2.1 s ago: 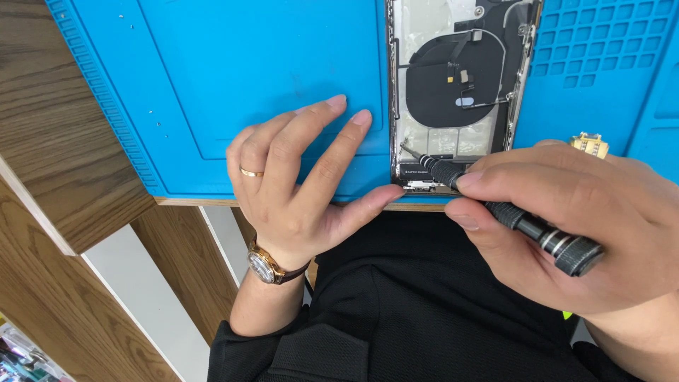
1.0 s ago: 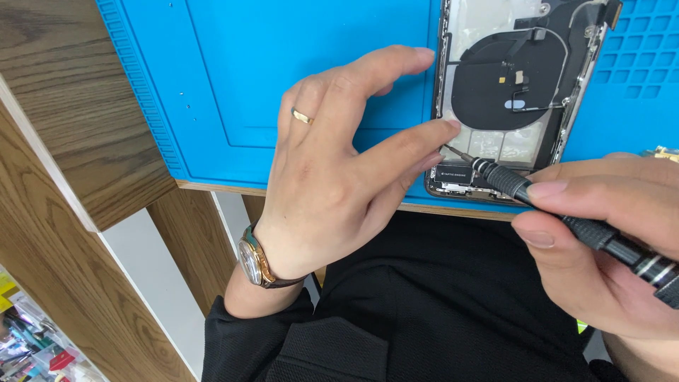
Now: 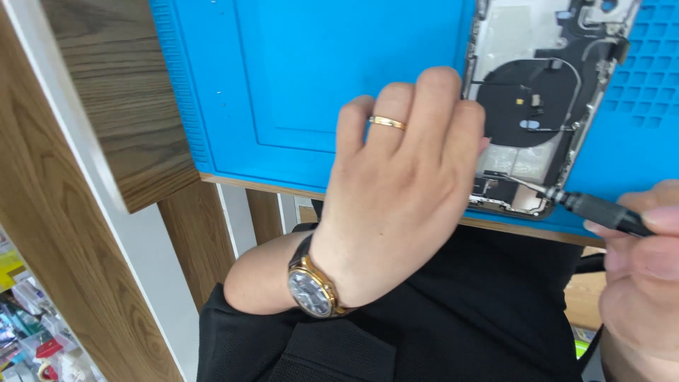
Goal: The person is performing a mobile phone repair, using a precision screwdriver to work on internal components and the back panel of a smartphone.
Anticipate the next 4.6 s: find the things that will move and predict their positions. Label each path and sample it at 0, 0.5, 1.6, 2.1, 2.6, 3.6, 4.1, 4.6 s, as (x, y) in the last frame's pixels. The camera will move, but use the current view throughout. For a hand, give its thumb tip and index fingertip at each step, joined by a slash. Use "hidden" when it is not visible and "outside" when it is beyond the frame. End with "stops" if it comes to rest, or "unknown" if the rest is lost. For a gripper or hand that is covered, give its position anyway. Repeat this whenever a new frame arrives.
black precision screwdriver: (610, 214) outside (541, 260) (501, 246) (502, 243) (503, 242) (495, 254) hidden
dark phone chassis with internal components: (530, 98) (530, 98) (530, 98) (530, 98) (550, 92) (532, 99) stops
left hand: (472, 111)/(449, 129) (462, 144)/(465, 178) (495, 141)/(464, 152) (474, 138)/(445, 158) (451, 145)/(460, 169) outside (124, 62)/outside (289, 187)/(298, 158)
right hand: (642, 238)/(635, 220) outside (518, 244)/(505, 229) (468, 221)/(488, 185) (492, 237)/(489, 189) (465, 215)/(477, 182) (480, 231)/(472, 186) unknown

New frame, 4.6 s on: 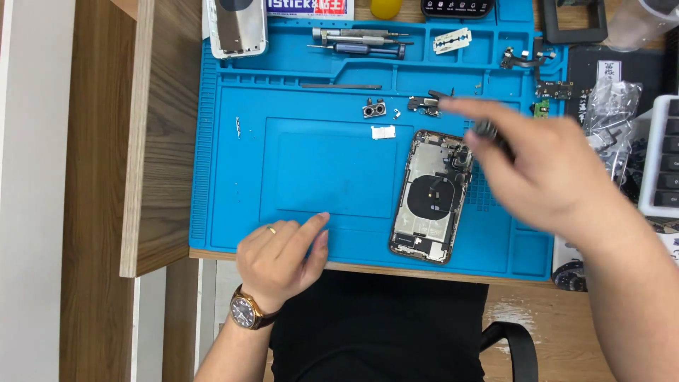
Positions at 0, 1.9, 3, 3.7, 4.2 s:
black precision screwdriver: (494, 137) hidden (618, 101) (625, 100) (632, 90)
dark phone chassis with internal components: (432, 196) (432, 196) (444, 203) (437, 226) (449, 235)
left hand: (325, 232)/(326, 217) (337, 225)/(336, 217) (489, 267)/(437, 188) (439, 276)/(446, 201) (439, 280)/(466, 212)

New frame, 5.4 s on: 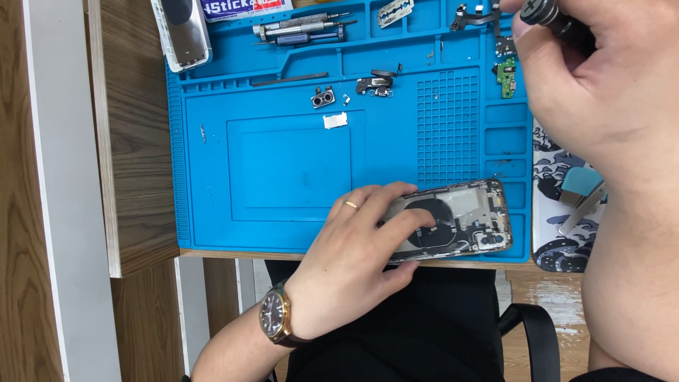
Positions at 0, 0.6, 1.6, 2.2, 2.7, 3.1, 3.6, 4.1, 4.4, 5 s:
black precision screwdriver: (562, 24) (593, 17) (547, 23) (544, 29) (527, 54) (523, 58) (521, 61) (521, 62) (525, 57) (560, 37)
dark phone chassis with internal components: (437, 223) (473, 220) (468, 220) stops
left hand: (414, 260)/(427, 222) (443, 259)/(461, 216) (271, 224)/(299, 224) (273, 228)/(292, 245) (279, 227)/(298, 242) (281, 227)/(301, 240) (280, 226)/(303, 238) (281, 226)/(302, 241) (272, 229)/(300, 241) (229, 5)/outside
right hand: (528, 16)/outside (543, 5)/outside (512, 8)/(494, 4) (505, 9)/(494, 4) (499, 41)/(486, 21) (516, 52)/(488, 30) (517, 62)/(490, 32) (508, 60)/(488, 33) (515, 60)/(493, 34) (547, 43)/(533, 14)

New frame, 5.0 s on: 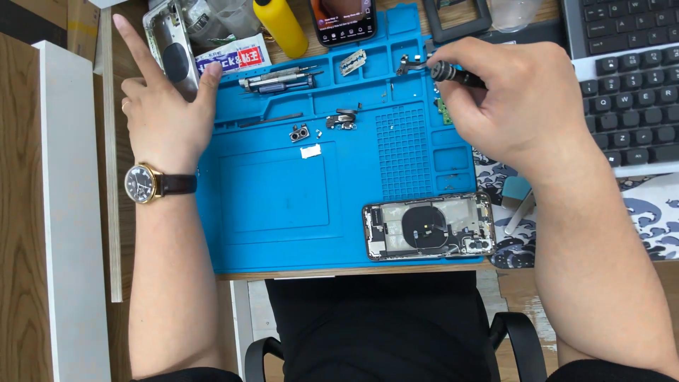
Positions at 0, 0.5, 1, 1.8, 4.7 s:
black precision screwdriver: (457, 75) (463, 80) (464, 79) (438, 96) (337, 290)
white phone back housing: (173, 55) (178, 56) (177, 57) (276, 241) (236, 261)
tiny metal bracket: (197, 167) (197, 167) (197, 167) (197, 167) (244, 299)
left hand: (214, 63)/(119, 26) (223, 80)/(121, 27) (209, 80)/(114, 29) (273, 285)/(216, 225) (226, 306)/(226, 306)
right hand: (449, 80)/(435, 60) (452, 83)/(442, 63) (451, 84)/(444, 60) (428, 97)/(413, 81) (320, 289)/(309, 265)

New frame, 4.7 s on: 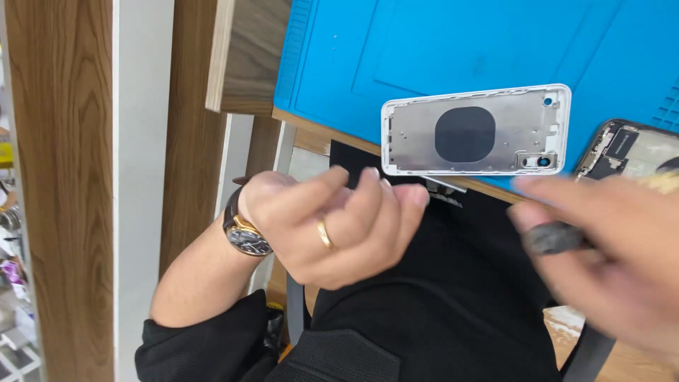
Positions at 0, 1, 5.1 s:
black precision screwdriver: (562, 238) (476, 143) hidden
white phone back housing: (473, 132) (434, 131) hidden
left hand: (422, 198)/(418, 195) (342, 175)/(348, 138) unknown
right hand: (521, 223)/(518, 181) (440, 136)/(440, 136) unknown

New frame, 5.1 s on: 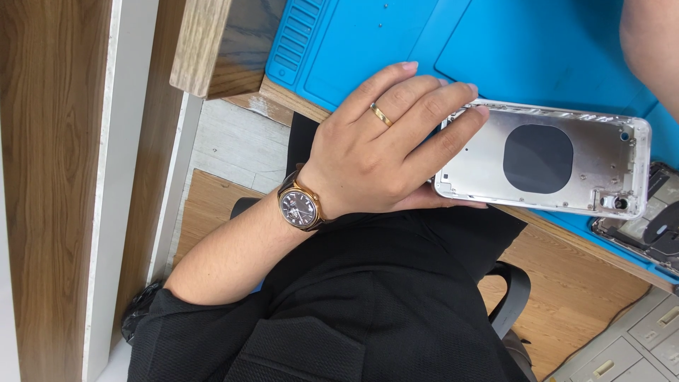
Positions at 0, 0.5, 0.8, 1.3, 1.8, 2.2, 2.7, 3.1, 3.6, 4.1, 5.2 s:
black precision screwdriver: hidden hidden hidden (635, 146) (536, 183) (532, 179) (529, 177) (519, 177) (512, 172) (517, 170) (554, 172)
white phone back housing: hidden (539, 160) (540, 160) (531, 154) (542, 150) (540, 150) (539, 150) (536, 151) (540, 150) (556, 140) (566, 126)

